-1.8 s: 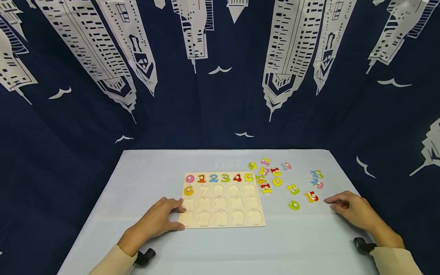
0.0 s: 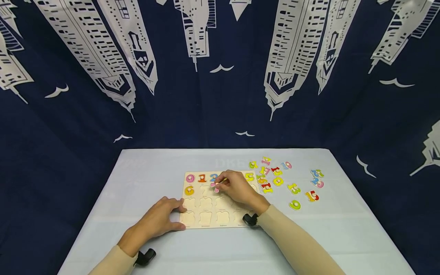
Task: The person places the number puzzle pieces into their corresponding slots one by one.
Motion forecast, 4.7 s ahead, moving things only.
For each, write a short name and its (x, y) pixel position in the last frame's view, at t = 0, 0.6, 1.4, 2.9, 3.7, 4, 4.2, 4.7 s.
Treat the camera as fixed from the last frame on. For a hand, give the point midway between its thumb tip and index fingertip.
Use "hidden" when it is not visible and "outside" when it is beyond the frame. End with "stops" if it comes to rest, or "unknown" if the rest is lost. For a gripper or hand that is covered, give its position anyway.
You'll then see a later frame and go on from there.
pink number 7 puzzle piece: (215, 187) (204, 189) stops
yellow number 8 puzzle piece: (278, 181) (278, 181) (278, 181) (272, 178) (222, 189) stops
right hand: (220, 186) (210, 189) (231, 182) (277, 178) (227, 188) (224, 189) (224, 190) (238, 188)

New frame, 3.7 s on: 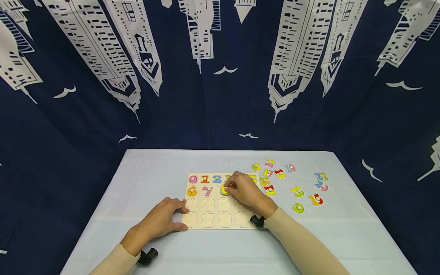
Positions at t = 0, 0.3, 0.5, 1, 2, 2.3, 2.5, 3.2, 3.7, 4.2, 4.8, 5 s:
green number 9 puzzle piece: (298, 208) (298, 208) (298, 208) (298, 208) (298, 207) (297, 207) (295, 206) (260, 195) (237, 191) stops
right hand: (230, 189) (226, 191) (226, 191) (240, 189) (301, 207) (302, 208) (301, 207) (265, 195) (243, 191) (240, 191) (254, 184) (266, 178)

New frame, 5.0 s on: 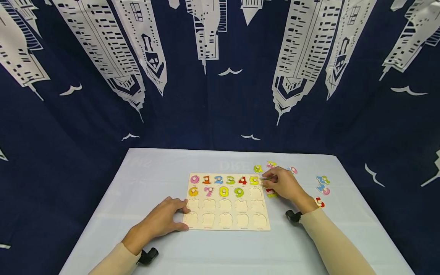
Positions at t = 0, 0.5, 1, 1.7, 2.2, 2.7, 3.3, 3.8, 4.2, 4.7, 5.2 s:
blue and pink number 10 puzzle piece: (293, 170) (293, 170) (290, 170) (292, 172) (288, 175) (264, 188) (255, 193) stops
right hand: (268, 180) (291, 169) (296, 169) (298, 170) (291, 175) (269, 188) (261, 193) (262, 193) (260, 194) (263, 193) (286, 192)

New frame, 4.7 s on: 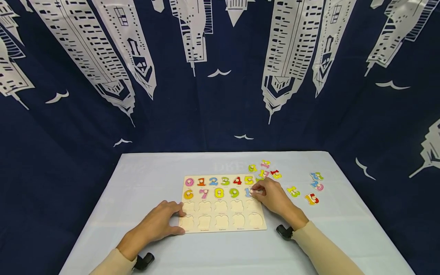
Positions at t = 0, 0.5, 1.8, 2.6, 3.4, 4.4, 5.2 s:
yellow and red number 11 puzzle piece: (267, 191) (267, 191) (249, 194) (189, 205) stops
right hand: (257, 192) (280, 190) (254, 193) (194, 205) (199, 204) (258, 186) (315, 185)

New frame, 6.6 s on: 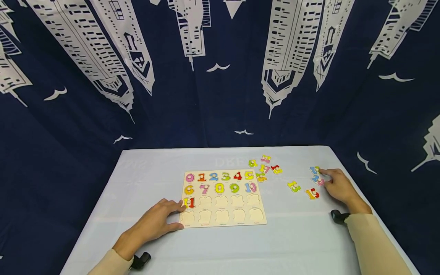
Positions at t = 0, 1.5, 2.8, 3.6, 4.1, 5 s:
green and blue number 12 puzzle piece: (316, 170) (270, 179) (204, 204) stops
right hand: (329, 177) (273, 178) (208, 203) (206, 202) (231, 192) (302, 187)

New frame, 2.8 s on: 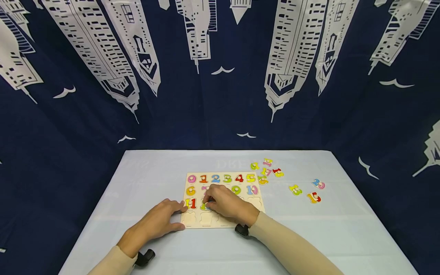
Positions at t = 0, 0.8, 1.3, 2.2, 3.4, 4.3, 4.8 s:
yellow and green number 13 puzzle piece: (296, 189) (296, 189) (296, 189) (295, 189) (231, 198) (221, 203) (223, 203)
right hand: (210, 204) (208, 202) (233, 193) (303, 190) (237, 198) (226, 202) (243, 194)

